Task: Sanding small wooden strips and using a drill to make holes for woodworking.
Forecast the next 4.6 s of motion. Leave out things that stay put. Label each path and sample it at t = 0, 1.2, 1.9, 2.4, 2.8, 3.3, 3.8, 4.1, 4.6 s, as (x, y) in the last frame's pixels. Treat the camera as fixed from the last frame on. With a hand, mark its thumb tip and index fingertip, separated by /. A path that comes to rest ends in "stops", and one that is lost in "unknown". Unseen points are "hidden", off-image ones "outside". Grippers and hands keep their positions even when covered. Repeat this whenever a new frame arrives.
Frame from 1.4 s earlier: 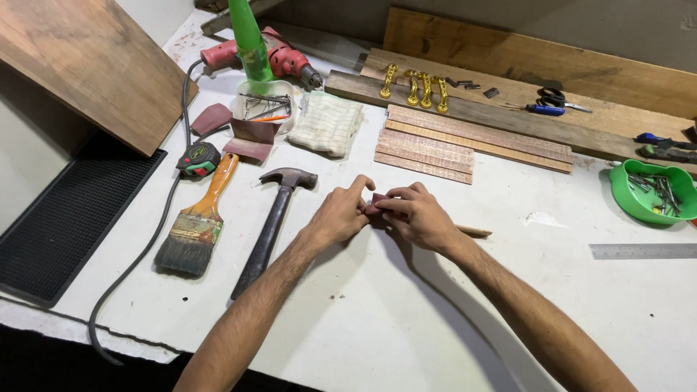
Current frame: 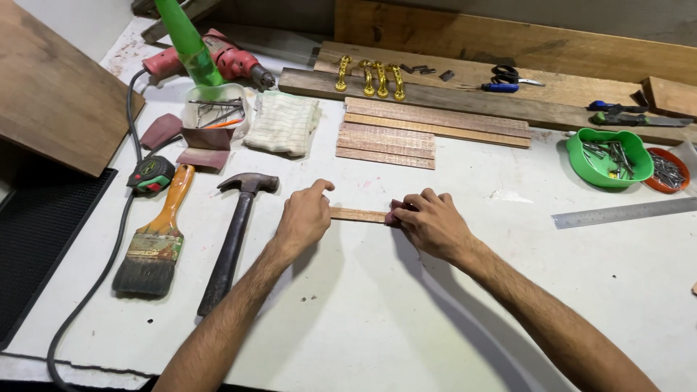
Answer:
folded maroon sandpaper: (394, 213) (463, 190) (617, 233) (565, 151) (561, 144) (563, 155) stops
short wooden strip: (368, 217) (392, 218) (392, 218) (392, 218) (392, 218) (392, 218) (397, 213) (394, 175) (393, 153)
left hand: (322, 202)/(328, 193) (432, 208)/(433, 193) (560, 248)/(560, 234) (556, 180)/(552, 167) (545, 164)/(541, 153) (442, 192)/(439, 181) (363, 213)/(363, 206) (366, 171)/(365, 164) (362, 156)/(365, 150)
right hand: (401, 227)/(396, 216) (469, 204)/(472, 190) (611, 242)/(625, 233) (561, 160)/(578, 151) (561, 149)/(571, 142) (470, 220)/(468, 203) (423, 218)/(425, 211) (422, 182)/(424, 174) (419, 166)/(421, 159)

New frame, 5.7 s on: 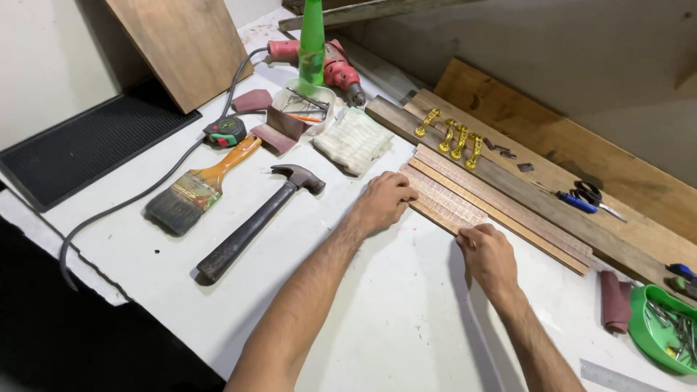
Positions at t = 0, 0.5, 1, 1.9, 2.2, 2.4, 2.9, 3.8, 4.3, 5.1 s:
long wooden strip: (501, 198) (501, 198) (501, 198) (511, 205) (503, 206) (499, 206) (488, 212) (430, 258) stops
left hand: (407, 206)/(415, 201) (408, 204)/(417, 200) (408, 206)/(418, 204) (492, 209)/(496, 204) (488, 213)/(491, 204) (484, 209)/(490, 202) (478, 210)/(482, 206) (418, 258)/(420, 253) (415, 259)/(423, 248) (365, 211)/(370, 203)
right hand: (459, 238)/(462, 233) (462, 235)/(465, 232) (463, 239)/(465, 237) (551, 245)/(550, 238) (547, 241)/(547, 232) (543, 245)/(550, 234) (549, 245)/(551, 237) (487, 281)/(486, 274) (476, 284)/(481, 270) (414, 234)/(416, 223)

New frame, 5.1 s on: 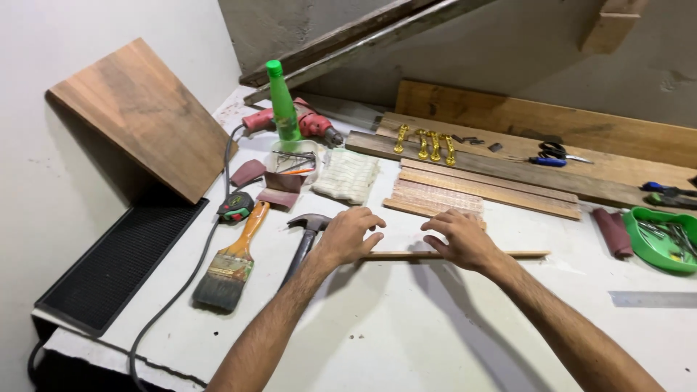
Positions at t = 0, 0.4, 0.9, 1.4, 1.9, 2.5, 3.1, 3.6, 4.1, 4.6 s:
long wooden strip: (446, 256) (446, 256) (453, 262) (456, 268) (439, 263) stops
red electric drill: (302, 119) (302, 119) (302, 119) (302, 119) (302, 119) (302, 119) (302, 119) (302, 119) (309, 107) (308, 94)
left hand: (380, 236)/(380, 227) (360, 241)/(361, 235) (371, 265)/(374, 261) (370, 271)/(371, 266) (315, 207)/(316, 202) (297, 161)/(294, 152) (290, 156)/(287, 151) (298, 135)/(274, 106) (306, 121)/(285, 105) (303, 125)/(285, 104)
right hand: (427, 241)/(425, 231) (393, 243)/(387, 234) (426, 270)/(423, 261) (435, 277)/(430, 264) (374, 220)/(370, 206) (324, 161)/(322, 143) (338, 151)/(334, 137) (318, 133)/(318, 103) (312, 132)/(318, 94) (315, 120)/(322, 91)

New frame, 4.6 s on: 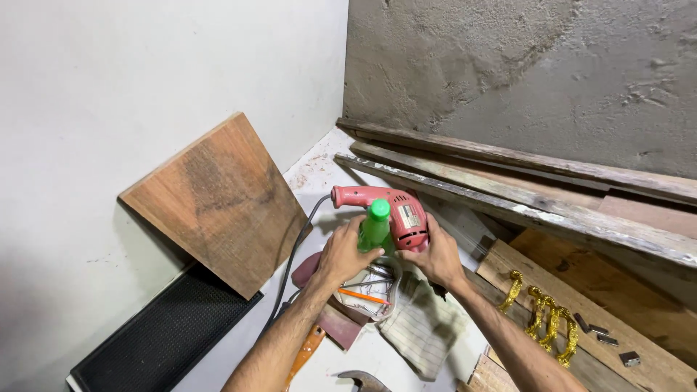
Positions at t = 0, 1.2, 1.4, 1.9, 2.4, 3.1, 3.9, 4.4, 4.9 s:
red electric drill: (399, 212) (404, 195) (403, 202) (400, 246) (456, 368) outside outside outside outside
left hand: (381, 252)/(366, 215) (368, 251)/(359, 229) (365, 241)/(359, 227) (350, 274)/(324, 240) outside outside outside outside outside
right hand: (397, 253)/(418, 212) (409, 253)/(438, 187) (408, 266)/(441, 192) (420, 324)/(455, 245) outside outside outside outside outside

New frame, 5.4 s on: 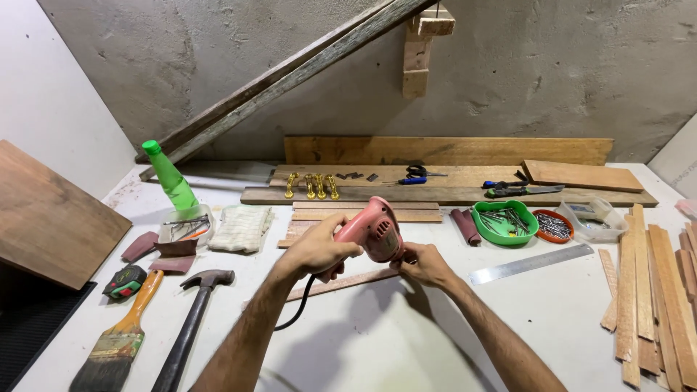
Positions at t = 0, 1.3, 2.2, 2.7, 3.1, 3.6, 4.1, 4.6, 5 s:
long wooden strip: (338, 284) (342, 281) (334, 283) (329, 287) (336, 285) (335, 287) (334, 288) (329, 297) (329, 297)
red electric drill: (371, 229) (379, 218) (368, 229) (363, 232) (371, 230) (374, 230) (368, 232) (286, 249) (212, 267)
left hand: (359, 250)/(353, 234) (369, 235)/(361, 222) (354, 253)/(349, 229) (347, 260)/(342, 234) (356, 255)/(349, 234) (357, 252)/(353, 231) (351, 256)/(347, 234) (251, 273)/(248, 263) (171, 298)/(168, 287)
right hand: (395, 264)/(391, 255) (396, 262)/(392, 258) (395, 267)/(391, 263) (380, 269)/(378, 262) (391, 269)/(386, 264) (387, 269)/(387, 264) (388, 269)/(387, 266) (338, 284)/(339, 272) (268, 284)/(277, 277)

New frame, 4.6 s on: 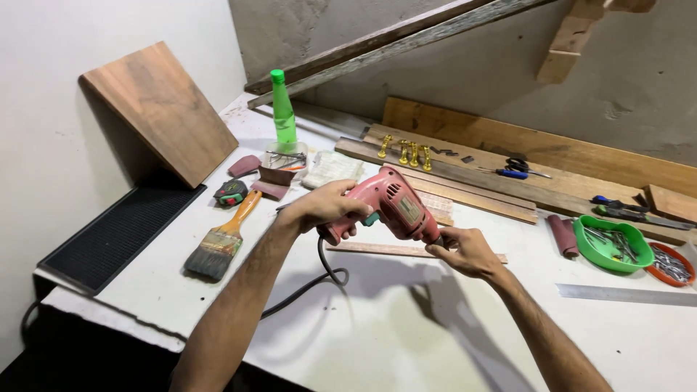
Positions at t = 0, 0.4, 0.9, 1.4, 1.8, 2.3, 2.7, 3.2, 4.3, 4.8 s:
red electric drill: (387, 203) (309, 201) (307, 202) stops
claw hammer with black handle: (277, 254) (277, 254) (277, 254) (277, 254) (277, 254) (277, 254) (274, 277) (309, 257) (513, 321) (516, 324)
left hand: (368, 212)/(362, 203) (284, 214)/(279, 205) (280, 211)/(277, 207) (281, 211)/(275, 208) (282, 212)/(273, 191) (259, 255)/(252, 258) (244, 277)/(237, 278) (244, 294)/(240, 287) (463, 283)/(465, 271) (450, 266)/(448, 257)
right hand: (429, 249)/(429, 239) (362, 229)/(368, 227) (352, 223)/(360, 222) (350, 220)/(360, 220) (347, 218)/(355, 216) (298, 251)/(271, 240) (300, 261)/(272, 261) (327, 251)/(310, 243) (544, 321)/(520, 307) (541, 315)/(515, 301)

